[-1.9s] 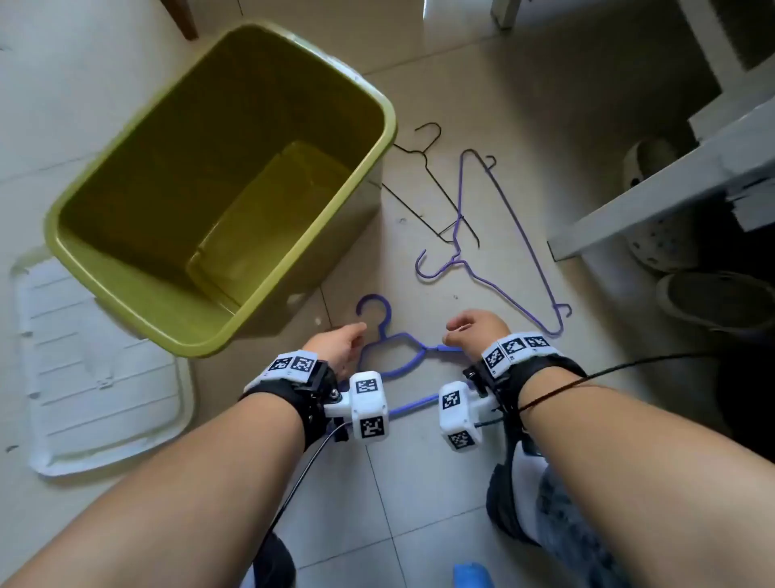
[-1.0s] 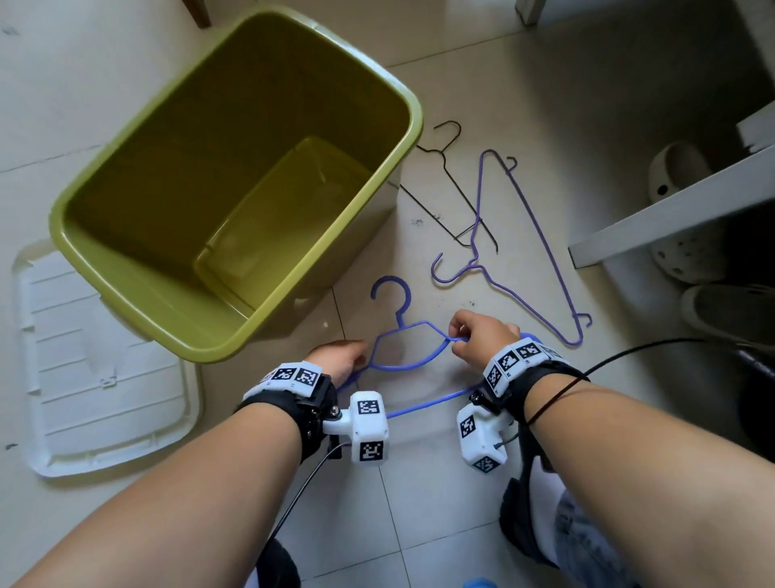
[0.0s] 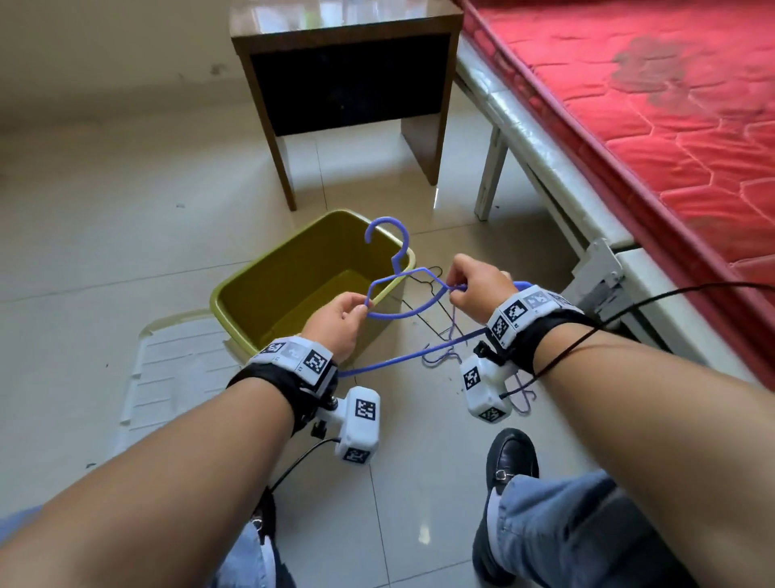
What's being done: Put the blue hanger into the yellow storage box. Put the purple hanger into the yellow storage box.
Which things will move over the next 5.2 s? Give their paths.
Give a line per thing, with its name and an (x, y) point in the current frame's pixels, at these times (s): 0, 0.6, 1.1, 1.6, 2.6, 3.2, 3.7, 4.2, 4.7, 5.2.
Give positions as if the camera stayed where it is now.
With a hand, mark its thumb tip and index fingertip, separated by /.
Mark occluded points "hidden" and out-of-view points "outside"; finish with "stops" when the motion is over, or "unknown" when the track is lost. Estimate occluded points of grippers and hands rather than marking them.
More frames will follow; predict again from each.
blue plastic hanger: (408, 313) (359, 234) (354, 274) (336, 302) (337, 352) stops
purple hanger: (460, 349) (460, 349) (460, 349) (460, 349) (460, 349) (460, 349) (460, 349) (477, 312) (489, 291) (474, 201)
yellow storage box: (309, 291) (309, 291) (318, 299) (318, 302) (332, 308) stops
left hand: (364, 303)/(375, 307) (311, 221)/(319, 229) (252, 330)/(208, 310) (232, 334)/(210, 295) (260, 314)/(238, 288) (385, 276)/(367, 253) (447, 290)/(440, 271) (441, 294)/(440, 282) (444, 292)/(440, 281) (432, 274)/(424, 209)
right hand: (452, 289)/(448, 285) (423, 247)/(404, 190) (403, 272)/(384, 234) (377, 295)/(360, 257) (370, 315)/(351, 282) (459, 288)/(463, 280) (479, 365)/(506, 349) (494, 387)/(510, 356) (484, 363)/(507, 341) (467, 276)/(448, 264)

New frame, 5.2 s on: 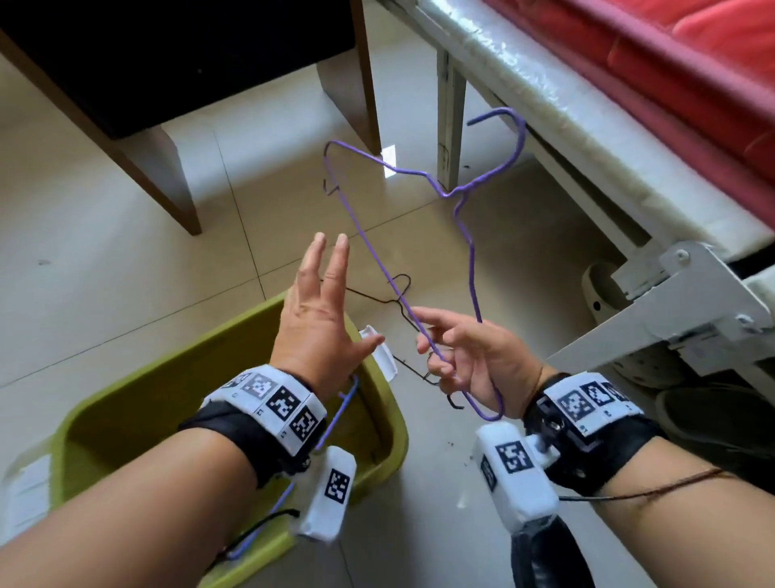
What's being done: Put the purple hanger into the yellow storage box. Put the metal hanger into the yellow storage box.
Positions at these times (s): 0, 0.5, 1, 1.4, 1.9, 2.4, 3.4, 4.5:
purple hanger: (418, 242) (290, 331) (243, 392) (257, 422) (280, 431) (294, 428) stops
thin dark metal hanger: (400, 325) (400, 325) (400, 325) (400, 325) (400, 325) (400, 325) (395, 329) (379, 202)
left hand: (384, 337)/(342, 235) (277, 370)/(235, 248) (249, 464)/(172, 360) (226, 425)/(196, 385) (225, 430)/(203, 406) (240, 404)/(217, 382) (369, 324)/(356, 296) (264, 338)/(244, 307)
right hand: (442, 341)/(408, 314) (372, 397)/(332, 402) (350, 338)/(340, 344) (308, 349)/(301, 364) (309, 357)/(300, 358) (351, 298)/(341, 301) (464, 374)/(463, 374) (486, 287)/(466, 274)

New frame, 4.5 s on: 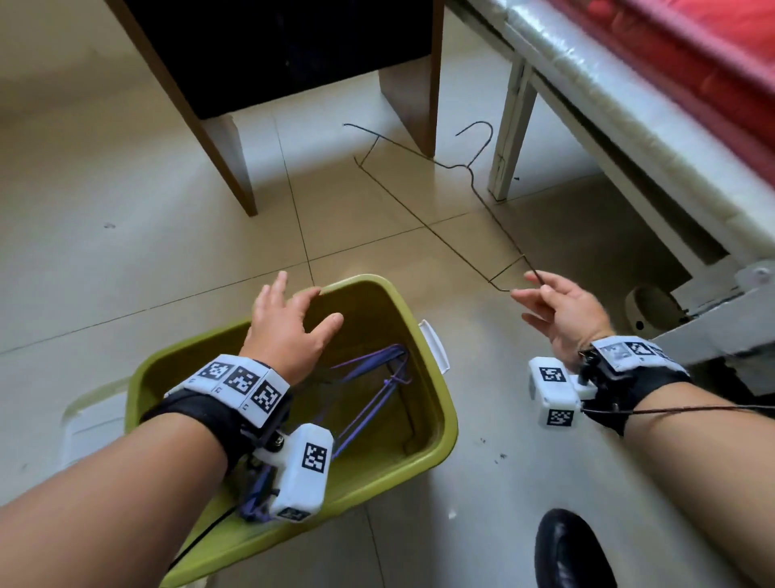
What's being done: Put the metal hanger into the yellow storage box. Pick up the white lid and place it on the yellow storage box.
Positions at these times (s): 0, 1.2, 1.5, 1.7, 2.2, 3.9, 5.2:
thin dark metal hanger: (446, 200) (300, 415) (305, 419) (309, 413) (265, 433) stops
yellow storage box: (297, 412) (284, 421) (290, 417) (290, 417) (286, 426) stops
white box lid: (94, 424) (94, 424) (94, 424) (94, 424) (94, 424) (12, 557) outside
left hand: (339, 310)/(318, 281) (126, 403)/(143, 398) (130, 407)/(149, 415) (135, 409)/(153, 423) (57, 422)/(97, 427) outside outside
right hand: (544, 290)/(527, 275) (394, 345)/(362, 348) (386, 343)/(365, 347) (371, 343)/(368, 325) (270, 343)/(271, 354) (179, 566)/(206, 566) outside

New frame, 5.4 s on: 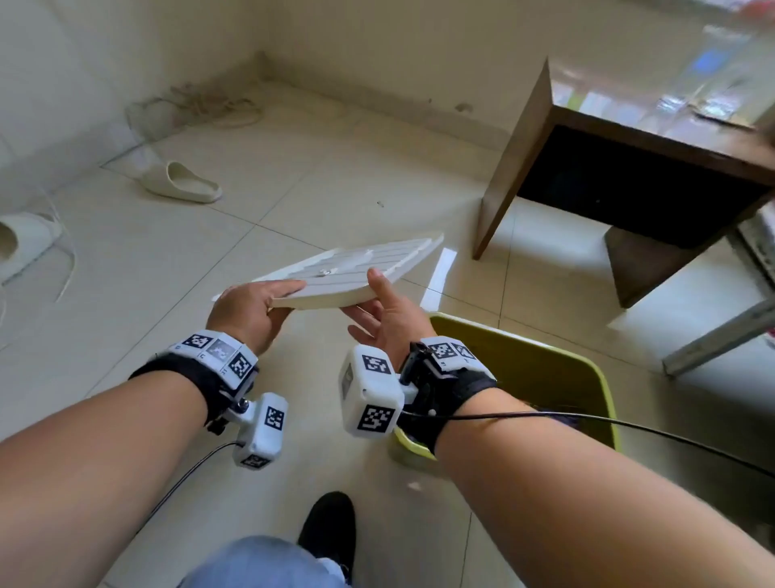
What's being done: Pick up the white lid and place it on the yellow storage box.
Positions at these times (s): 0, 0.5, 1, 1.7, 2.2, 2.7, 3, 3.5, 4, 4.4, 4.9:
white box lid: (339, 272) (500, 233) (615, 343) (647, 378) (634, 330) (543, 364) (526, 385) (508, 399) (504, 400) (505, 408) (510, 406)
left hand: (294, 304)/(303, 284) (401, 242)/(382, 239) (491, 270)/(449, 269) (482, 279)/(424, 268) (476, 280)/(454, 263) (437, 324)/(432, 315) (427, 348)/(427, 338) (409, 372)/(408, 370) (407, 373)/(404, 372) (403, 387)/(407, 383) (413, 381)/(414, 376)
right hand: (365, 274)/(357, 288) (600, 241)/(568, 257) outside/(756, 387) outside outside (668, 404)/(656, 405) (636, 425)/(630, 432) (608, 433)/(604, 437) (613, 448)/(600, 443) (605, 448)/(606, 450) (612, 445)/(608, 455)

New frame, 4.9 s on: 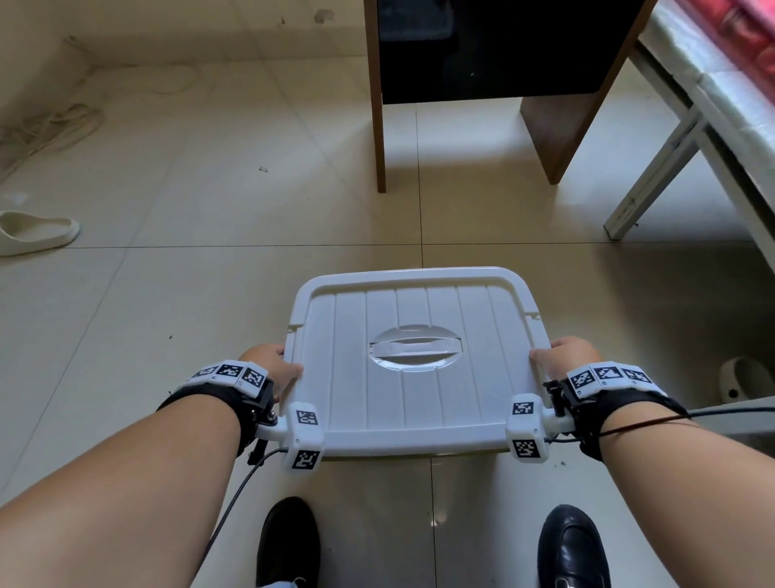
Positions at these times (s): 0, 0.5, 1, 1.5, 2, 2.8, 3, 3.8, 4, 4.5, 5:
white box lid: (415, 356) (415, 362) (414, 361) (414, 361) (414, 362) (414, 362) (414, 361) (416, 331) (441, 297) (528, 266) (581, 293)
left hand: (298, 371)/(304, 363) (300, 377)/(299, 372) (298, 375)/(285, 325) (294, 369)/(265, 351) (298, 370)/(288, 379) (293, 376)/(284, 386) (294, 375)/(286, 383) (308, 348)/(285, 353) (353, 326)/(343, 339) (506, 331)/(474, 337) (539, 342)/(512, 342)
right hand: (535, 356)/(535, 367) (532, 362)/(546, 364) (531, 349)/(539, 314) (540, 347)/(543, 322) (530, 350)/(545, 365) (538, 348)/(551, 346) (539, 347)/(550, 346) (523, 351)/(535, 377) (540, 351)/(547, 370) (568, 362)/(570, 383) (628, 385)/(623, 405)

